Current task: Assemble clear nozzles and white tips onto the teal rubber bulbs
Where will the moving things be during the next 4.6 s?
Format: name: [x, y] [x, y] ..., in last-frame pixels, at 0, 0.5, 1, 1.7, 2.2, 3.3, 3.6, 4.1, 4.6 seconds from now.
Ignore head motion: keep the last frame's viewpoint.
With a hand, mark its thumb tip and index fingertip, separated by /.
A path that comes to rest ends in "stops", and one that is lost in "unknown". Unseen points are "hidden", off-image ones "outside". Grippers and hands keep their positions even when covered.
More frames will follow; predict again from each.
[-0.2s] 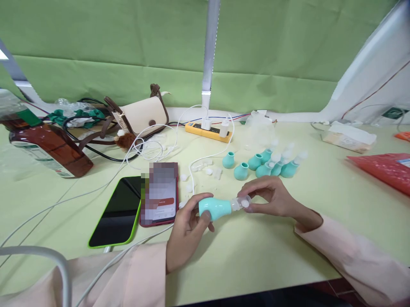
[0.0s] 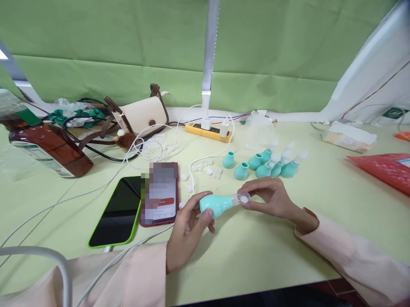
teal rubber bulb: [214, 206] [204, 212] [205, 212] [206, 214] [207, 214] [210, 230] [211, 230] [209, 228] [204, 227]
clear plastic nozzle: [240, 199] [228, 215] [227, 215] [230, 217] [229, 215] [222, 218] [220, 219] [220, 215] [216, 213]
white cone tip: [208, 171] [208, 171] [208, 171] [208, 171] [208, 171] [208, 171] [208, 171] [214, 177] [223, 187]
left hand: [211, 207]/[211, 195] [211, 202]/[207, 208] [212, 205]/[207, 210] [214, 208]/[208, 212] [213, 210]/[208, 209] [219, 227]/[223, 222] [220, 230]/[223, 214] [221, 224]/[222, 214] [219, 221]/[219, 209]
right hand: [242, 208]/[237, 198] [242, 222]/[231, 216] [239, 223]/[231, 216] [234, 225]/[228, 213] [231, 220]/[228, 220] [228, 182]/[222, 160] [217, 179]/[206, 166] [214, 176]/[206, 172] [223, 194]/[219, 185]

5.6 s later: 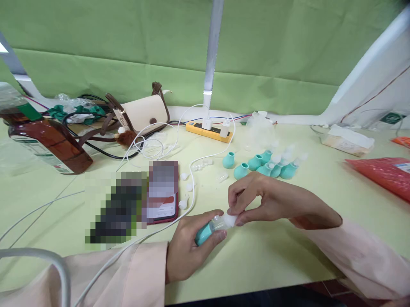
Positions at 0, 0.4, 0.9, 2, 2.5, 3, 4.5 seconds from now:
teal rubber bulb: [204, 234] [205, 234] [203, 234] [284, 229] [283, 185] [279, 180] [279, 180]
clear plastic nozzle: [218, 223] [218, 223] [215, 222] [287, 213] [290, 175] [288, 171] [288, 171]
white cone tip: [229, 220] [228, 219] [224, 218] [290, 203] [296, 168] [296, 165] [296, 165]
left hand: [224, 231]/[226, 217] [224, 231]/[225, 221] [220, 231]/[223, 220] [221, 238]/[230, 225] [219, 234]/[229, 229] [219, 233]/[229, 230] [213, 215]/[217, 199]
right hand: [239, 226]/[232, 227] [236, 226]/[236, 226] [229, 224]/[231, 222] [288, 201]/[288, 203] [294, 154]/[306, 160] [298, 157]/[298, 148] [218, 215]/[213, 218]

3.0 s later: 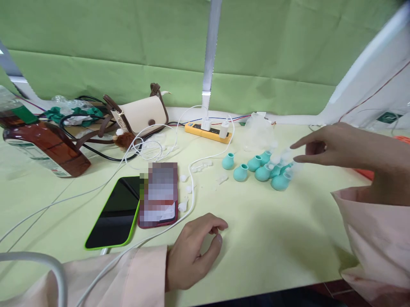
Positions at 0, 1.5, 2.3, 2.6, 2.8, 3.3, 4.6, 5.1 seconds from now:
small clear tube: [222, 179] hidden hidden [217, 208] [217, 213] [217, 212] hidden hidden
left hand: [219, 237]/[229, 234] [213, 219]/[216, 202] [224, 228]/[215, 215] [223, 225]/[217, 202] [224, 227]/[210, 204] [220, 221]/[205, 208] [214, 217]/[210, 211] [211, 208]/[206, 204]
right hand: [297, 158]/[297, 149] [218, 218]/[213, 221] [216, 195]/[219, 200] [221, 210]/[218, 209] [225, 223]/[219, 215] [223, 219]/[218, 216] [215, 230]/[206, 219] [218, 230]/[200, 210]

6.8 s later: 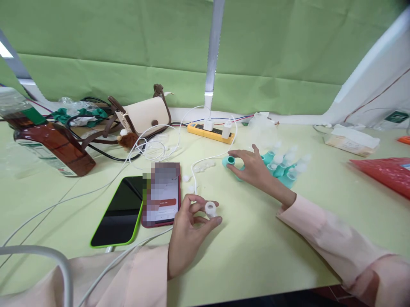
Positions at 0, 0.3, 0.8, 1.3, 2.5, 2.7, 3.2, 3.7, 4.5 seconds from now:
clear plastic nozzle: [211, 209] [209, 206] [205, 202] [206, 203] [204, 211] [204, 213] [202, 210] [202, 212] [202, 215]
teal rubber bulb: [229, 161] [226, 174] [228, 193] [230, 198] [221, 217] [225, 220] [223, 212] [224, 216] [224, 219]
left hand: [221, 216]/[205, 206] [211, 206]/[213, 200] [210, 207]/[207, 197] [209, 203]/[211, 204] [206, 202]/[201, 231] [204, 204]/[201, 230] [199, 203]/[202, 222] [204, 207]/[201, 223] [205, 208]/[203, 223]
right hand: [230, 164]/[228, 156] [234, 174]/[238, 165] [217, 210]/[215, 191] [221, 219]/[221, 201] [226, 209]/[220, 214] [224, 214]/[218, 215] [214, 218]/[217, 209] [219, 215]/[215, 213] [213, 225]/[213, 217]

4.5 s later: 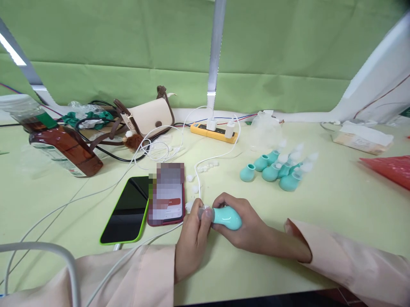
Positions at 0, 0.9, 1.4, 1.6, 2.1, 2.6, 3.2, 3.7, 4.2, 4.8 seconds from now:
clear plastic nozzle: [206, 214] [209, 223] [238, 254] [238, 250] [219, 210] [221, 216] [222, 221] [225, 219] [227, 225] [231, 225]
teal rubber bulb: [227, 218] [219, 239] [224, 260] [223, 258] [208, 225] [205, 227] [207, 232] [211, 233] [213, 237] [215, 234]
white cone tip: [190, 178] [190, 178] [190, 178] [195, 173] [211, 156] [232, 210] [230, 213] [236, 208] [238, 217] [243, 219]
left hand: [209, 207]/[207, 222] [222, 235]/[217, 229] [233, 269]/[232, 257] [233, 267]/[232, 255] [218, 222]/[216, 208] [222, 224]/[220, 223] [221, 230]/[220, 228] [222, 238]/[212, 216] [220, 244]/[214, 225] [233, 235]/[231, 235]
right hand: [217, 225]/[216, 216] [231, 234]/[224, 204] [191, 190]/[187, 175] [194, 184]/[192, 179] [204, 158]/[208, 156] [239, 215]/[231, 212] [240, 216]/[237, 219] [235, 222]/[226, 214] [232, 229]/[230, 228] [243, 234]/[244, 236]

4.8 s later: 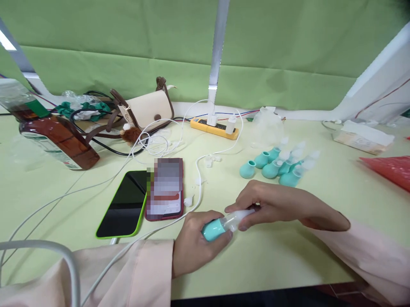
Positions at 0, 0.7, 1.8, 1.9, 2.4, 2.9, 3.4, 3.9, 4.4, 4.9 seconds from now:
clear plastic nozzle: [230, 222] [230, 226] [225, 218] [223, 216] [221, 215] [221, 215] [223, 220] [221, 217] [278, 203] hidden
teal rubber bulb: [213, 230] [212, 233] [210, 230] [210, 229] [209, 225] [209, 229] [211, 230] [209, 227] [280, 221] hidden
white cone tip: [243, 216] [242, 218] [232, 208] [230, 206] [226, 206] [227, 206] [228, 210] [226, 206] [278, 192] hidden
left hand: [231, 232]/[230, 231] [232, 237]/[229, 238] [231, 226]/[227, 235] [229, 225]/[225, 234] [227, 222]/[221, 234] [227, 221]/[224, 230] [229, 228]/[224, 239] [230, 225]/[230, 224] [225, 225]/[231, 222] [225, 230]/[232, 238]
right hand: [242, 231]/[243, 233] [246, 235]/[249, 224] [227, 193]/[230, 209] [228, 193]/[230, 210] [230, 190]/[232, 210] [227, 194]/[227, 210] [222, 195]/[225, 212] [225, 202]/[221, 212] [272, 190]/[280, 200] unknown

